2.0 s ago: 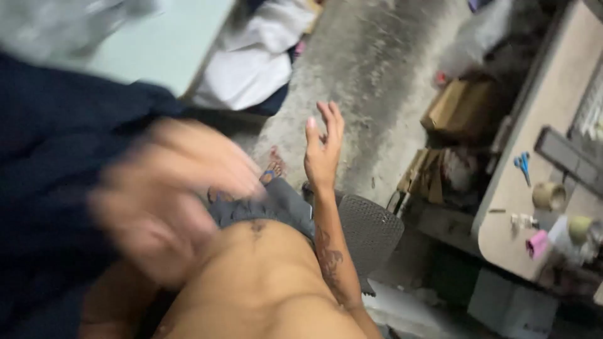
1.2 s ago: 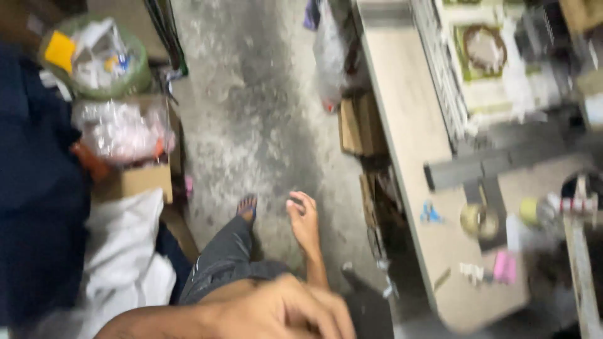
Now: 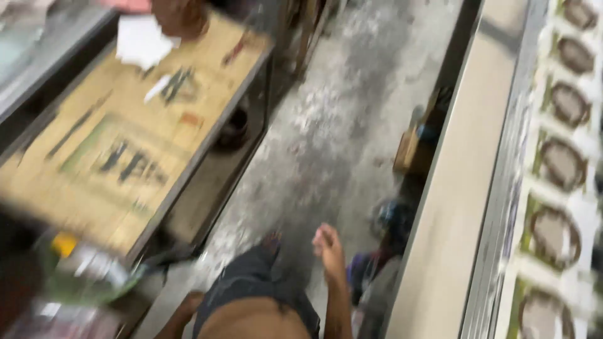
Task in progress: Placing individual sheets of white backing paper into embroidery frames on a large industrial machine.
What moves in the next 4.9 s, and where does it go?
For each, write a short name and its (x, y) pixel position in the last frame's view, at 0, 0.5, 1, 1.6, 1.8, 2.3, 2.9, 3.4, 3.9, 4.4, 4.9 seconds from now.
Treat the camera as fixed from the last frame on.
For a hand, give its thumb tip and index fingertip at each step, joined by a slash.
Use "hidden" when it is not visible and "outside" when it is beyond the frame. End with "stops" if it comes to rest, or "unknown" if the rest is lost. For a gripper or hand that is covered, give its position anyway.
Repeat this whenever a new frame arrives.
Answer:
stack of white backing paper: hidden hidden outside outside outside outside outside (427, 5) (457, 42) (477, 96) (455, 178)
white backing paper sheet: hidden hidden hidden hidden hidden hidden hidden hidden (501, 73) (527, 93) (454, 181)
left hand: (214, 296)/(211, 296) (312, 77)/(312, 79) outside outside outside outside outside outside (468, 33)/(469, 36) (498, 99)/(492, 103) (469, 192)/(471, 197)
right hand: (319, 232)/(323, 226) (366, 43)/(368, 51) outside outside outside outside outside (445, 16)/(442, 22) (484, 88)/(488, 92) (509, 108)/(513, 112) (440, 200)/(433, 209)

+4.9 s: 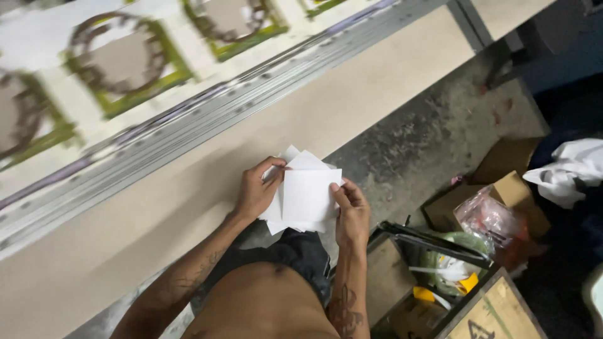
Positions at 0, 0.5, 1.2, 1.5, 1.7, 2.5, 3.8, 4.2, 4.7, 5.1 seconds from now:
stack of white backing paper: (287, 193) (405, 115) (454, 5) (454, 5) (454, 5) (454, 5) (454, 5) (434, 9) outside outside
white backing paper sheet: (311, 195) (434, 114) (487, 25) outside outside outside outside outside hidden hidden
left hand: (285, 169)/(288, 164) (412, 81)/(405, 82) outside outside outside outside (482, 28)/(434, 23) (417, 44)/(385, 42) (389, 91)/(380, 81) (411, 36)/(408, 32)
right hand: (333, 185)/(339, 179) (467, 102)/(466, 102) outside outside outside outside (502, 11)/outside (435, 35)/(426, 11) (414, 41)/(418, 37) (458, 4)/(453, 6)

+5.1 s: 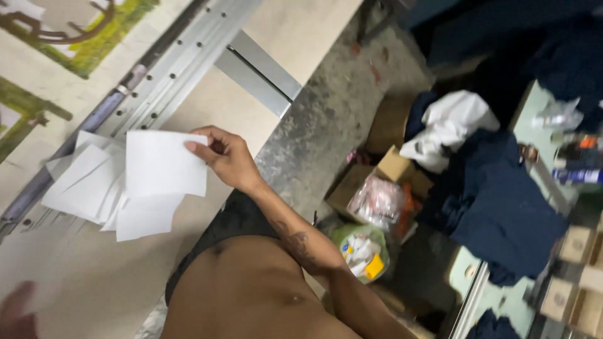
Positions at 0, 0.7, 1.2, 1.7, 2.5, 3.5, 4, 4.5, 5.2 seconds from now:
white backing paper sheet: (166, 164) (154, 163) (198, 179) (194, 182) (202, 184) (211, 138) (121, 134) outside outside
left hand: (115, 262)/(112, 247) (121, 198)/(116, 205) (147, 196)/(144, 184) (151, 188)/(121, 158) (150, 183)/(118, 154) (118, 175)/(106, 144) (83, 149)/(67, 125) outside (93, 201)/(44, 218)
right hand: (189, 145)/(188, 141) (210, 165)/(213, 150) (227, 159)/(223, 128) (226, 154)/(222, 141) (224, 161)/(216, 153) (238, 133)/(246, 123) (148, 113)/(149, 106) outside (148, 150)/(139, 114)

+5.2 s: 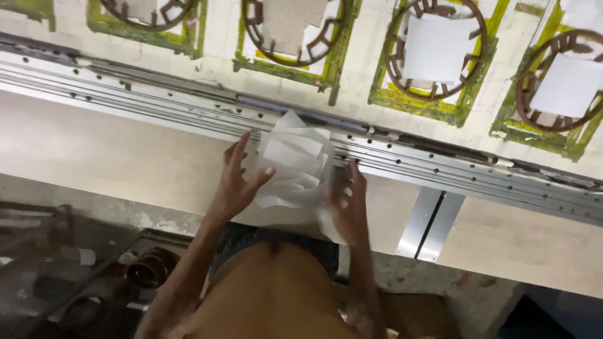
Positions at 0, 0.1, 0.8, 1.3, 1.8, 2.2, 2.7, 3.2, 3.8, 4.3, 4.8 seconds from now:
stack of white backing paper: (294, 165) (294, 165) (294, 165) (294, 165) (294, 165) (294, 165) (294, 165) (256, 148) (258, 156) stops
white backing paper sheet: hidden hidden (161, 176) (124, 202) (172, 142) (295, 5) (297, 18) stops
white backing paper sheet: hidden hidden hidden hidden hidden hidden hidden (233, 163) (19, 207) outside outside
left hand: (274, 170)/(247, 135) (270, 183)/(242, 145) (133, 147)/(142, 148) (100, 178)/(128, 158) (145, 113)/(156, 123) (150, 96)/(152, 84) (184, 153)/(193, 130) (68, 127)/(75, 124) outside outside outside/(6, 131)
right hand: (328, 186)/(354, 160) (311, 200)/(347, 175) (243, 215)/(272, 209) (143, 223)/(115, 218) (191, 156)/(192, 160) (309, 12)/(314, 18) (230, 160)/(288, 125) (232, 171)/(253, 184) (39, 196)/(50, 191) outside/(10, 122) outside

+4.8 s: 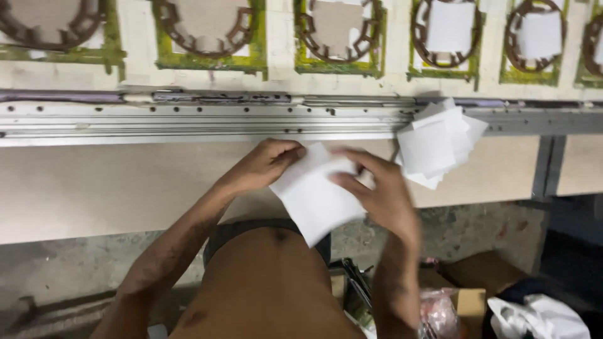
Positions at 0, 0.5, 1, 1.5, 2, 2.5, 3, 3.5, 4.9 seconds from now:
stack of white backing paper: (438, 141) (438, 141) (438, 141) (438, 141) (388, 150) (291, 153) (299, 144) stops
white backing paper sheet: (318, 195) (338, 158) (348, 52) (337, 20) stops
white backing paper sheet: hidden hidden hidden hidden hidden hidden (287, 150) (188, 136) (207, 4)
left hand: (298, 150)/(308, 161) (318, 155)/(312, 135) (321, 53)/(313, 51) (323, 110)/(319, 102) (379, 168)/(376, 120) (244, 158)/(248, 153) (130, 162)/(119, 142) (109, 152)/(120, 130) (71, 113)/(83, 108)
right hand: (337, 180)/(339, 155) (358, 141)/(365, 140) (368, 47)/(373, 56) (428, 45)/(460, 32) (404, 143)/(410, 143) (300, 147)/(313, 117) (281, 173)/(290, 170) (192, 170)/(203, 158) (257, 15)/(259, 8)

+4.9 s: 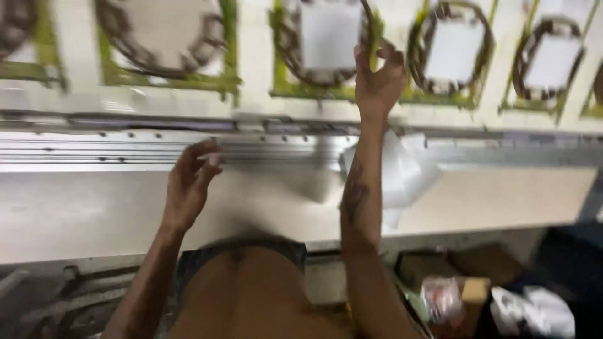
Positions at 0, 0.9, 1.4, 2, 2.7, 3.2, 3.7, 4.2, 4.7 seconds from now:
stack of white backing paper: (398, 171) (398, 171) (398, 171) (398, 171) (398, 171) (398, 171) (370, 171) (381, 200) (381, 200)
white backing paper sheet: hidden (415, 225) (336, 209) (176, 189) (147, 27) (167, 17) stops
white backing paper sheet: hidden hidden hidden hidden hidden hidden hidden (278, 161) (209, 174)
white backing paper sheet: hidden hidden hidden hidden hidden hidden (361, 147) (326, 170) (308, 206)
left hand: (215, 165)/(216, 154) (328, 183)/(340, 182) (289, 215)/(297, 204) (122, 194)/(139, 172) (18, 92)/(24, 69) (45, 150)/(45, 133) (221, 212)/(219, 180) (256, 172)/(285, 160) (195, 196)/(214, 193)
right hand: (386, 62)/(387, 54) (437, 237)/(443, 240) (376, 220)/(378, 223) (219, 191)/(233, 187) (164, 31)/(180, 36) (242, 45)/(278, 32) (377, 164)/(417, 157) (337, 186)/(348, 177) (313, 219)/(311, 225)

